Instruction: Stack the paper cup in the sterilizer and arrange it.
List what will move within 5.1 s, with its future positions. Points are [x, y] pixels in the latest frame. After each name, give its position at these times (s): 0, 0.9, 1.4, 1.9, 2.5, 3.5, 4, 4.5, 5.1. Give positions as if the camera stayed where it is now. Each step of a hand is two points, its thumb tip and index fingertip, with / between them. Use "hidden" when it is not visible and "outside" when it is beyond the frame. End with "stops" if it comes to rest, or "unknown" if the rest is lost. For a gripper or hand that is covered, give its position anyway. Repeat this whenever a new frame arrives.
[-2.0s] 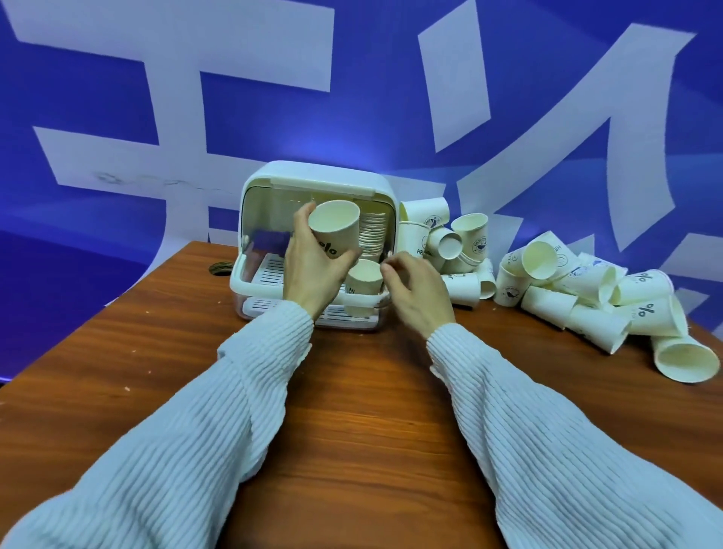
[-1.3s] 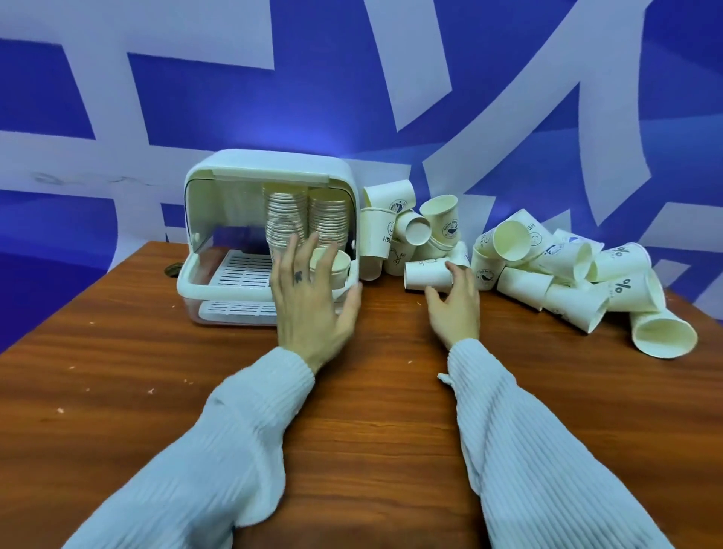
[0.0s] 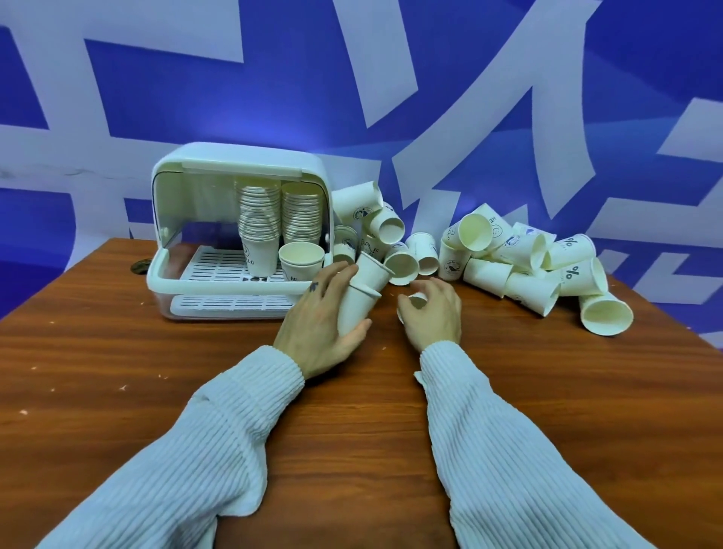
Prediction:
nested white paper cups: [361, 292] [303, 258] [238, 218] [255, 222] [307, 223] [279, 246] [304, 253] [295, 251] hidden
white paper cup: [413, 306] [471, 273] [317, 229] [300, 259] hidden hidden hidden hidden hidden
white paper cup with percent sign: hidden [381, 292] [381, 292] [381, 292] [381, 292] [381, 292] [382, 305] [399, 290] [357, 219]
paper cup with round logo: hidden [353, 274] [353, 274] [353, 274] [353, 274] [353, 274] [353, 274] [360, 276] [291, 190]
left hand: [369, 320]/[354, 266] [319, 256]/[281, 228] [257, 215]/[215, 202] [268, 222]/[247, 218] [322, 232]/[308, 245] [302, 253]/[273, 263] [316, 267]/[303, 272] [348, 277]/[360, 254] [266, 199]/[274, 182]
right hand: [402, 293]/[410, 283] [495, 289]/[486, 294] [349, 221]/[344, 210] [322, 241]/[319, 245] [396, 252]/[392, 255] [407, 275]/[402, 280] [392, 286]/[388, 272] [415, 270]/[407, 268] [390, 217]/[384, 210]

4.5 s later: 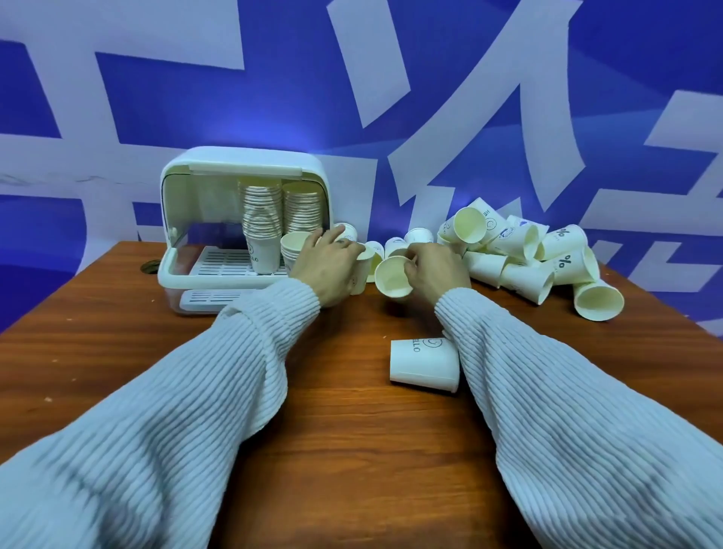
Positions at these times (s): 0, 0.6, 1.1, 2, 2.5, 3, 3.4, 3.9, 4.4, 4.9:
HELLO smiley paper cup: [425, 363] [425, 363] [425, 363] [425, 363] [396, 335] [369, 310] [336, 272] [261, 232] [274, 238] [239, 223]
white paper cup with percent sign: [395, 276] [354, 209] [293, 231] hidden hidden hidden hidden hidden hidden hidden
paper cup with round logo: [359, 269] [292, 187] [256, 193] hidden hidden hidden hidden hidden hidden hidden
paper cup with blue logo: hidden [398, 259] [398, 259] [398, 259] [398, 259] [398, 259] [409, 243] [377, 207] [415, 234] [309, 209]
white printed paper cup: hidden hidden hidden hidden hidden hidden hidden [353, 225] [407, 254] [420, 260]
left hand: [348, 270]/[359, 248] [269, 196]/[276, 180] [235, 201]/[243, 186] unknown
right hand: [412, 261]/[405, 260] [386, 211]/[380, 205] [328, 224]/[325, 220] [371, 292]/[379, 295] unknown

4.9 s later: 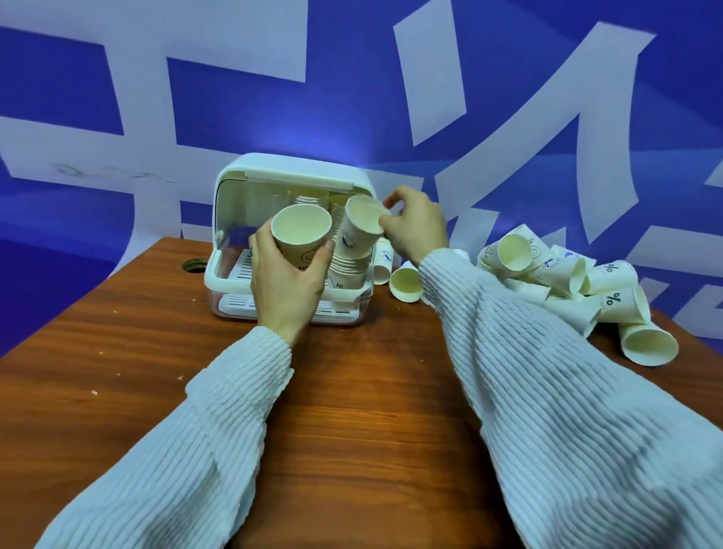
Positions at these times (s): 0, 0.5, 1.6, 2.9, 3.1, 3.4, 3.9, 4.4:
HELLO smiley paper cup: [302, 235] [344, 212] [349, 247] hidden hidden hidden hidden hidden
white printed paper cup: [466, 285] [480, 292] [469, 306] [355, 233] [347, 248] [350, 252] hidden hidden
nested pair of paper cups: [407, 282] [407, 282] [409, 278] [294, 225] [300, 227] [317, 198] [351, 217] [343, 243]
left hand: [329, 243]/[282, 217] [361, 223]/[327, 189] [424, 325]/[424, 290] [309, 217]/[265, 196] [322, 224]/[276, 201] [344, 205]/[294, 174] [366, 233]/[339, 188] [351, 270]/[325, 223]
right hand: [386, 218]/[384, 207] [381, 239]/[376, 253] [483, 297]/[475, 291] [380, 223]/[371, 218] [369, 245]/[361, 242] [361, 247]/[350, 250] [370, 243]/[365, 237] [370, 254]/[358, 233]

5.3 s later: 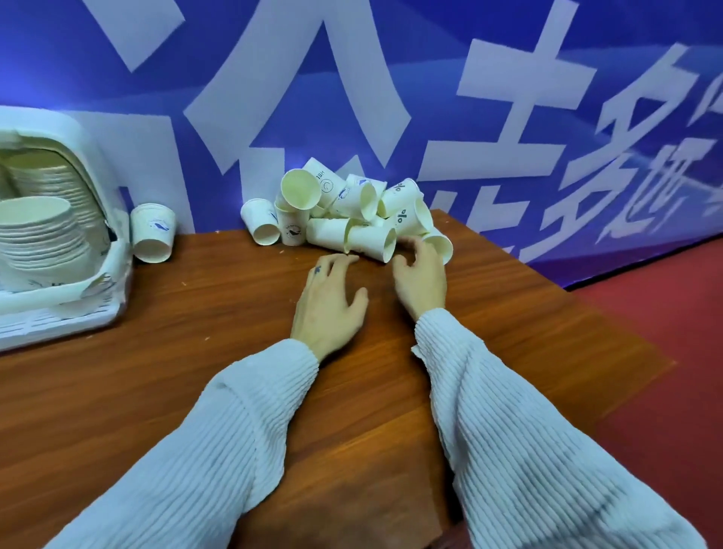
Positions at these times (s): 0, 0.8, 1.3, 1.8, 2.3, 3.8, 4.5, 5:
white paper cup: [436, 246] [411, 260] [336, 278] [247, 239] outside [7, 216] hidden hidden
white printed paper cup: hidden hidden [387, 268] [322, 247] [32, 149] hidden hidden hidden
tall stack of paper cups: [45, 243] [45, 243] [45, 243] [45, 243] [45, 243] [25, 241] [16, 245] [16, 245]
left hand: [362, 287]/[356, 254] [370, 299]/[363, 256] [340, 301]/[327, 245] [274, 241]/[223, 206] outside [30, 245]/outside [128, 265]/[103, 220] [198, 293]/[183, 251]
right hand: [399, 260]/[396, 242] [439, 260]/[444, 255] [407, 261]/[404, 262] [348, 253]/[353, 253] [93, 154]/[93, 136] [62, 225]/[17, 215] [190, 245]/[181, 232] [282, 211]/[280, 205]

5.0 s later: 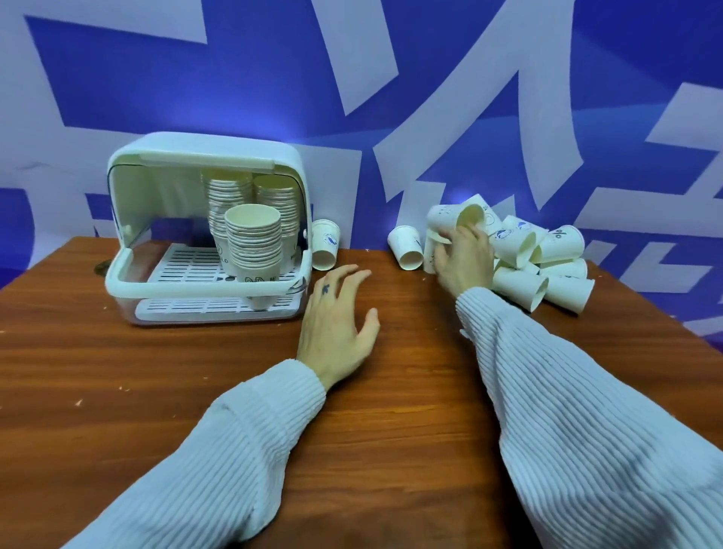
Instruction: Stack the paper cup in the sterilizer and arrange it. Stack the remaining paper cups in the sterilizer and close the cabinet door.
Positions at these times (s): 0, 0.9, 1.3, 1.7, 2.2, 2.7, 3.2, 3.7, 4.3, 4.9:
white printed paper cup: [454, 218] [365, 301] [316, 248] [165, 196] [173, 168] [241, 180] [250, 221] hidden hidden hidden
white paper cup with small print: [434, 254] [431, 239] [385, 207] [257, 184] [247, 223] hidden hidden hidden hidden hidden
tall stack of paper cups: [254, 243] [254, 243] [254, 243] [254, 243] [254, 243] [252, 229] [256, 242] [177, 227] [191, 228] [182, 223]
left hand: [373, 310]/[366, 271] [380, 315]/[350, 253] [338, 262]/[290, 217] [206, 207]/[126, 165] [204, 179]/[132, 137] [258, 199]/[212, 145] [260, 249]/[235, 200] [197, 222]/[133, 186] [192, 207]/[144, 178] [235, 248]/[240, 231]
right hand: [442, 245]/[438, 238] [433, 255]/[426, 254] [402, 218]/[400, 210] [284, 188]/[279, 184] [237, 252]/[240, 240] [226, 252]/[268, 176] [241, 265]/[271, 182] [235, 293]/[241, 213] [230, 301]/[227, 241] [264, 275]/[253, 255]

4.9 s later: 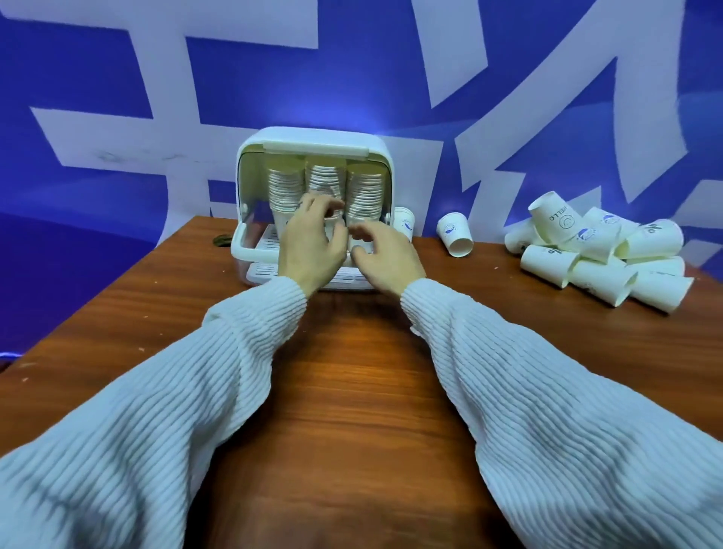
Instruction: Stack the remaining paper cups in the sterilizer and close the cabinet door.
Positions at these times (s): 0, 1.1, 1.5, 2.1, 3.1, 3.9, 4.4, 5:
nested paper cups with blue logo: [403, 223] [412, 225] [422, 266] [425, 276] [351, 222] [279, 192] [325, 211] [326, 227]
paper cup with blue logo: [455, 234] [455, 234] [455, 234] [451, 227] [408, 194] [321, 236] hidden hidden
left hand: [337, 222]/[341, 208] [417, 273]/[415, 254] [437, 270]/[399, 232] [441, 277]/[414, 242] [370, 214]/[331, 201] [295, 192]/[268, 175] [337, 222]/[327, 211] [402, 240]/[405, 222]
right hand: [357, 248]/[346, 231] [410, 234]/[431, 228] [429, 298]/[443, 249] [442, 240]/[454, 225] [420, 193]/[423, 201] [317, 217]/[332, 214] [357, 215]/[360, 213] [408, 233]/[400, 234]

